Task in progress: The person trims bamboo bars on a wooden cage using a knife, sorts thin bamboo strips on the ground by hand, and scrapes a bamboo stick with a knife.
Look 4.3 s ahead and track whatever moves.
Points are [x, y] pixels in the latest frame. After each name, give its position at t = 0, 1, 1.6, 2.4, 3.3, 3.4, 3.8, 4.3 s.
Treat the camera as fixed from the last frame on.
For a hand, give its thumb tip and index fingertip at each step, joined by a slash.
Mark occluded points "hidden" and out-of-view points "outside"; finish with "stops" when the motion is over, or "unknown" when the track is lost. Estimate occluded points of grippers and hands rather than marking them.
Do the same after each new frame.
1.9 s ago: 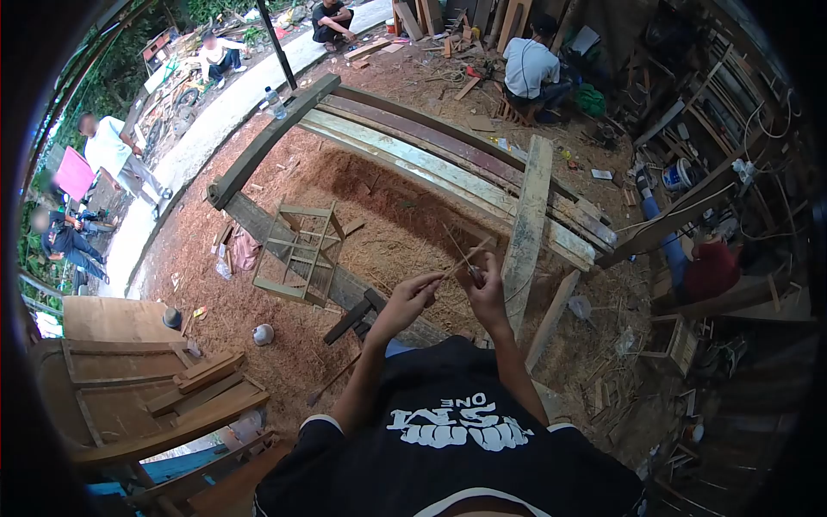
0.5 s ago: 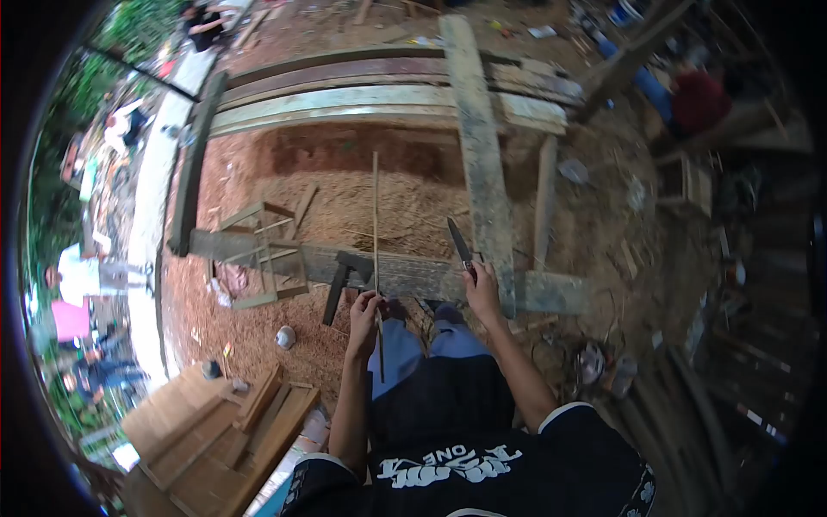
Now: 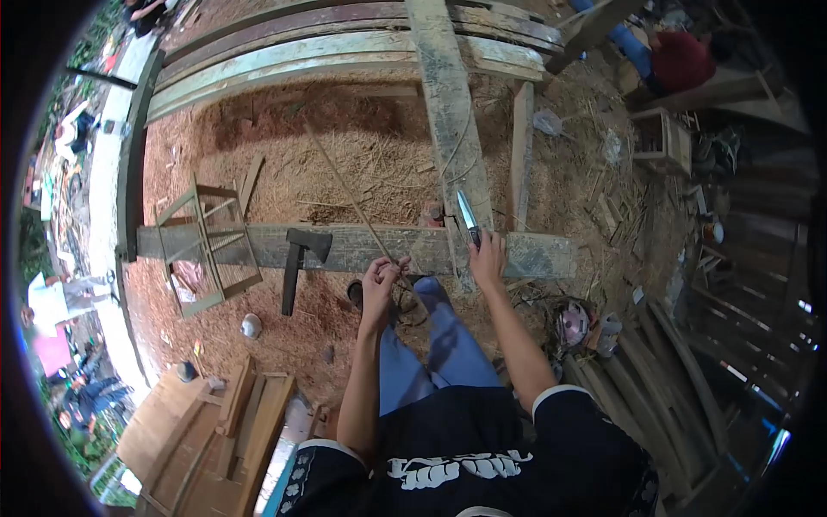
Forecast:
thin bamboo stick: [364, 220] [306, 306] [313, 297] [318, 293] [304, 268] stops
hatchet with dark wooden handle: [296, 264] [296, 264] [296, 264] [305, 263] [323, 238] [326, 246] [320, 243] [328, 239]
left hand: [396, 265]/[394, 259] [282, 364]/[278, 371] [311, 327]/[312, 324] [313, 326]/[314, 324] [298, 291]/[301, 290] stops
right hand: [472, 242]/[484, 230] [329, 275]/[325, 276] [286, 282]/[287, 267] [280, 266]/[281, 251] [307, 263]/[312, 248] [314, 262]/[319, 250] [305, 260]/[309, 247] [316, 257]/[320, 244]

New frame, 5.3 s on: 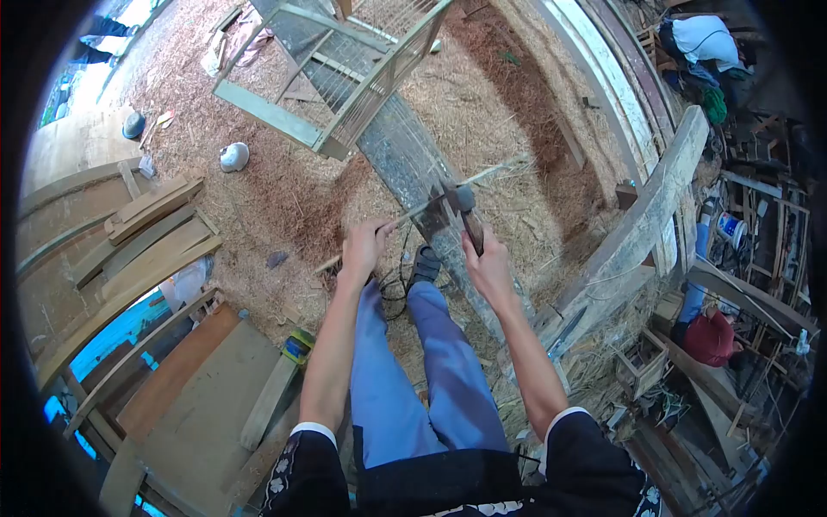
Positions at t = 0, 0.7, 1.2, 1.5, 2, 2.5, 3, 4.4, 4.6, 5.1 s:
thin bamboo stick: [421, 208] [413, 234] [418, 243] [449, 238] [471, 238] [464, 246] [466, 247] [469, 252] [537, 247] [590, 278]
hatchet with dark wooden handle: [468, 220] [427, 197] stops
left hand: [390, 228]/[388, 226] [372, 259]/[368, 255] [382, 253]/[379, 247] [401, 243]/[399, 240] [434, 239]/[423, 232] [471, 251]/[444, 249] [468, 253]/[450, 246] [477, 258]/[461, 249] [522, 246]/[527, 206] [588, 296]/[582, 294]
right hand: [465, 236]/[474, 228] [418, 210]/[427, 181] [450, 252]/[449, 231] [482, 250]/[486, 236] [512, 250]/[509, 242] [503, 256]/[504, 249] [499, 261]/[507, 254] [511, 271]/[514, 268] [551, 282]/[548, 280] [593, 336]/[590, 331]

